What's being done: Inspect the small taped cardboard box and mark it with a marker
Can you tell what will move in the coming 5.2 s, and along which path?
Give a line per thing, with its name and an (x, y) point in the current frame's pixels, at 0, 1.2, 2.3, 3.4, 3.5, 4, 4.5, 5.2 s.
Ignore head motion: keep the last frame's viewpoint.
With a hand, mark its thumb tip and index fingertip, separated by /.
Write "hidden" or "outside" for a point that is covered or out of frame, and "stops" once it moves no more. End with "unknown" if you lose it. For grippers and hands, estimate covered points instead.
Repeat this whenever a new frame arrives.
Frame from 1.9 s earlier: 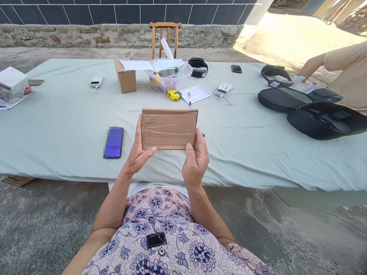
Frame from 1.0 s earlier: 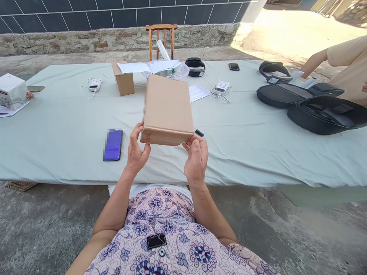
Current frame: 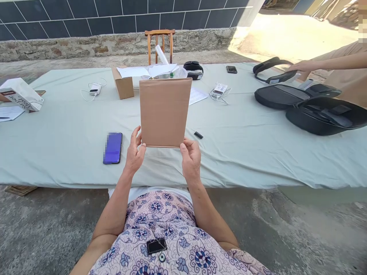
small taped cardboard box with scribbles: (165, 112) (170, 126) (163, 129) (165, 135) (165, 133) (166, 122) (163, 124) (164, 126)
left hand: (146, 143)/(140, 128) (146, 148)/(144, 136) (147, 147)/(141, 128) (138, 137)/(141, 139) (139, 140)/(140, 131) (143, 143)/(143, 130) unknown
right hand: (181, 144)/(180, 142) (173, 145)/(176, 150) (168, 148)/(176, 133) (181, 144)/(178, 148) (181, 144)/(176, 141) (189, 144)/(179, 140) (167, 149)/(166, 145) (181, 140)/(180, 141)

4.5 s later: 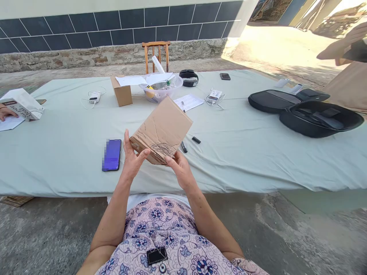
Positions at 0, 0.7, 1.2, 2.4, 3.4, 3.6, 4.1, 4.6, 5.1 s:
small taped cardboard box with scribbles: (161, 131) (162, 132) (163, 132) (151, 131) (157, 137) (160, 140) (156, 145) (158, 138) (161, 132)
right hand: (165, 155)/(164, 151) (179, 146)/(178, 146) (193, 145)/(191, 143) (156, 158)/(162, 158) (186, 145)/(182, 149) (188, 144)/(185, 150) (178, 149)/(177, 145) (186, 149)/(184, 145) (180, 149)/(183, 145)

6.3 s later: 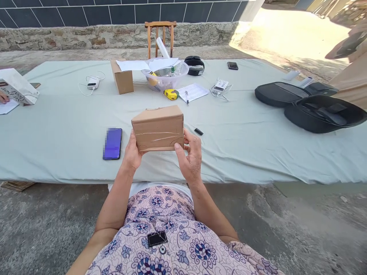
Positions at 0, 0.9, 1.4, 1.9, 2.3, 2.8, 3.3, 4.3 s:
small taped cardboard box with scribbles: (159, 129) (167, 132) (164, 131) (160, 130) (159, 133) (160, 135) stops
left hand: (131, 126)/(143, 127) (142, 134)/(139, 126) (145, 136)/(138, 125) (137, 133)/(139, 128) (134, 128)/(137, 126) (138, 130)/(137, 127) (140, 131)/(137, 126) (144, 135)/(135, 125)
right hand: (177, 145)/(180, 128) (152, 149)/(150, 134) (164, 142)/(162, 133) (188, 134)/(187, 129) (184, 138)/(185, 130) (179, 139)/(186, 136) stops

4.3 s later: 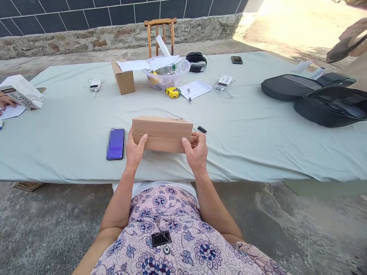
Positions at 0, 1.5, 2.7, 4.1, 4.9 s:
small taped cardboard box with scribbles: (162, 135) (153, 128) (156, 125) (158, 127) (164, 120)
left hand: (146, 134)/(137, 125) (127, 133)/(125, 133) (129, 135)/(125, 132) (133, 132)/(132, 130) (145, 137)/(140, 128)
right hand: (183, 139)/(189, 136) (233, 96)/(226, 76) (188, 124)/(185, 120) (189, 129)/(184, 123) (186, 132)/(199, 115)

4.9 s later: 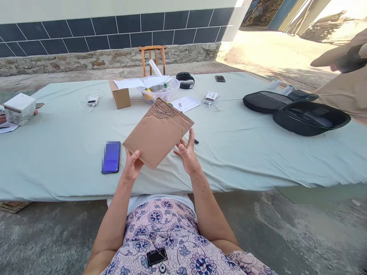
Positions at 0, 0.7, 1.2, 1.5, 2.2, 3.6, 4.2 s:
small taped cardboard box with scribbles: (158, 133) (157, 154) (157, 154) (159, 153) (153, 144) (158, 144) (158, 145)
black marker pen: (180, 143) (180, 143) (180, 143) (180, 143) (180, 143) (157, 153) (161, 157)
right hand: (179, 144)/(190, 128) (171, 159)/(176, 130) (172, 162)/(174, 133) (173, 162)/(177, 133) (184, 142)/(184, 139) (162, 154)/(159, 154) (159, 158)/(156, 159)

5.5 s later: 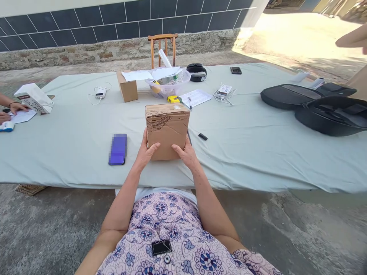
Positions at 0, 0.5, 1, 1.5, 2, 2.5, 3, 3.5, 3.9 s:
small taped cardboard box with scribbles: (167, 132) (164, 121) (160, 123) (161, 123) (163, 123) (164, 124) (166, 124) stops
left hand: (160, 143)/(147, 126) (154, 146)/(144, 132) (152, 148)/(148, 135) (152, 149)/(150, 138) stops
right hand: (171, 145)/(179, 129) (170, 145)/(175, 131) (173, 146)/(177, 132) (174, 150)/(176, 137) (176, 150)/(175, 139) stops

